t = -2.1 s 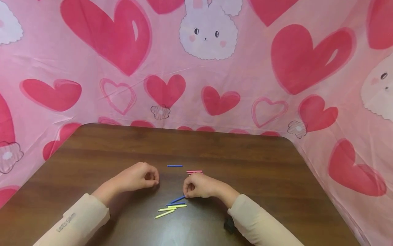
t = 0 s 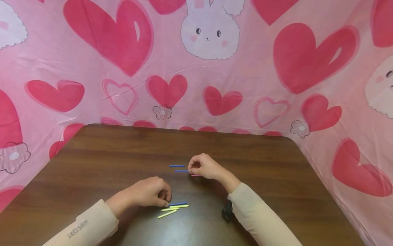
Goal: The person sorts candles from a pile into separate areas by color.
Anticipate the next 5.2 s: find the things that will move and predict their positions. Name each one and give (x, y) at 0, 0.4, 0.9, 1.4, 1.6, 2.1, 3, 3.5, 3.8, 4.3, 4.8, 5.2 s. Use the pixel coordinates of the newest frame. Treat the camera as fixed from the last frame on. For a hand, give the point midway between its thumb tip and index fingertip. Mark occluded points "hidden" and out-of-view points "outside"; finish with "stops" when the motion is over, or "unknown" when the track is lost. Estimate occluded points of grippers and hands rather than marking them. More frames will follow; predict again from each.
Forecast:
blue candle: (181, 172) (180, 164) (177, 161) (175, 161) (175, 162) (175, 163) stops
blue candle: (179, 204) (179, 204) (179, 204) (179, 204) (179, 204) (178, 204) (177, 204) (175, 204) (172, 201) (166, 197) (163, 189) (163, 183)
left hand: (167, 207) (168, 207) (168, 208) (167, 207) (166, 207) (165, 207) (164, 207) (162, 206) (157, 205) (154, 201) (150, 194) (153, 188)
right hand: (188, 173) (186, 167) (183, 164) (181, 164) (181, 165) (182, 166) (182, 165) (187, 163) (193, 162) (199, 168) (200, 183) (198, 195)

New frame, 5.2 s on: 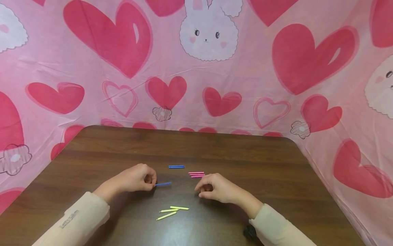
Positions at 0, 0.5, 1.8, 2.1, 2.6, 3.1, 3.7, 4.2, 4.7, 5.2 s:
blue candle: (163, 184) (167, 178) (176, 163) stops
left hand: (152, 189) (156, 182) (165, 168) (167, 167) (168, 167) (167, 166) (164, 166) (156, 175) (155, 189) (157, 199)
right hand: (197, 197) (191, 205) (186, 213) (185, 213) (185, 213) (186, 212) (187, 210) (187, 210) (188, 209) (191, 204)

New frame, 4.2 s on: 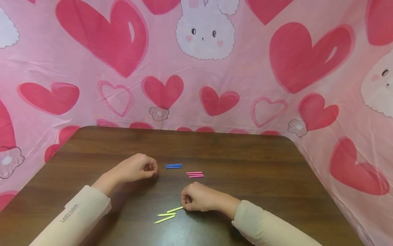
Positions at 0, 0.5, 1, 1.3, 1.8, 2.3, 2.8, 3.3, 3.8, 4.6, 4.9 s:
yellow candle: (175, 209) (175, 208) (178, 202) (182, 199) (188, 193) (194, 182) (197, 173) (198, 168) (197, 166) (195, 166) (194, 167)
left hand: (153, 176) (152, 190) (155, 200) (155, 205) (156, 213) (157, 216) stops
right hand: (185, 210) (186, 209) (189, 204) (192, 202) (198, 196) (203, 186) (206, 178) (206, 172) (205, 170) (202, 169) (202, 169)

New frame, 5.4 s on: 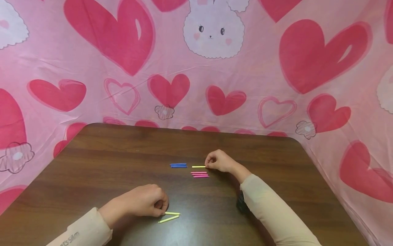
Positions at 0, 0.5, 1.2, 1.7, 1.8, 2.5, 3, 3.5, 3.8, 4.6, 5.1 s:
yellow candle: (172, 213) (171, 213) (168, 211) (165, 210) (164, 209) (162, 201) (163, 192) (168, 182) (172, 175) (185, 166) (192, 165)
left hand: (160, 216) (159, 215) (155, 213) (152, 213) (151, 213) (149, 205) (151, 196) (158, 186) (162, 180) (175, 170) (183, 168)
right hand: (206, 168) (212, 164) (215, 172) (212, 184) (210, 187) (200, 201) (192, 209) (185, 215) (182, 216) (177, 220) (178, 222)

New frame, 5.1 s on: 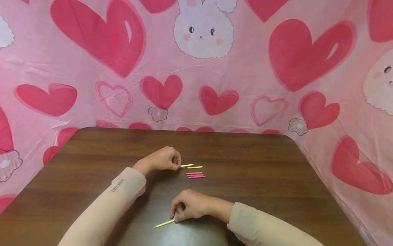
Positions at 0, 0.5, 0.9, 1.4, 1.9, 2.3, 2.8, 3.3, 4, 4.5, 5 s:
yellow candle: (165, 223) (167, 229) (167, 229) (167, 229) (167, 229) (167, 228) (167, 224) (171, 216) (184, 199) (190, 185) (193, 174)
left hand: (177, 169) (181, 167) (184, 167) (185, 167) (187, 168) (184, 167) (181, 165) (176, 167) (168, 172) (159, 176) (149, 179)
right hand: (173, 224) (173, 223) (174, 224) (173, 223) (173, 223) (174, 222) (175, 218) (179, 211) (192, 197) (198, 185) (201, 175)

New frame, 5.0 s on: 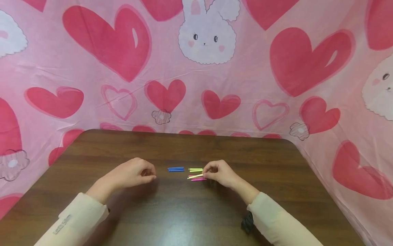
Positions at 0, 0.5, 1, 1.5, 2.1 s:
yellow candle: (195, 176) (196, 167) stops
left hand: (152, 181) (141, 179) (134, 178) (127, 174) (120, 170)
right hand: (203, 177) (204, 169) stops

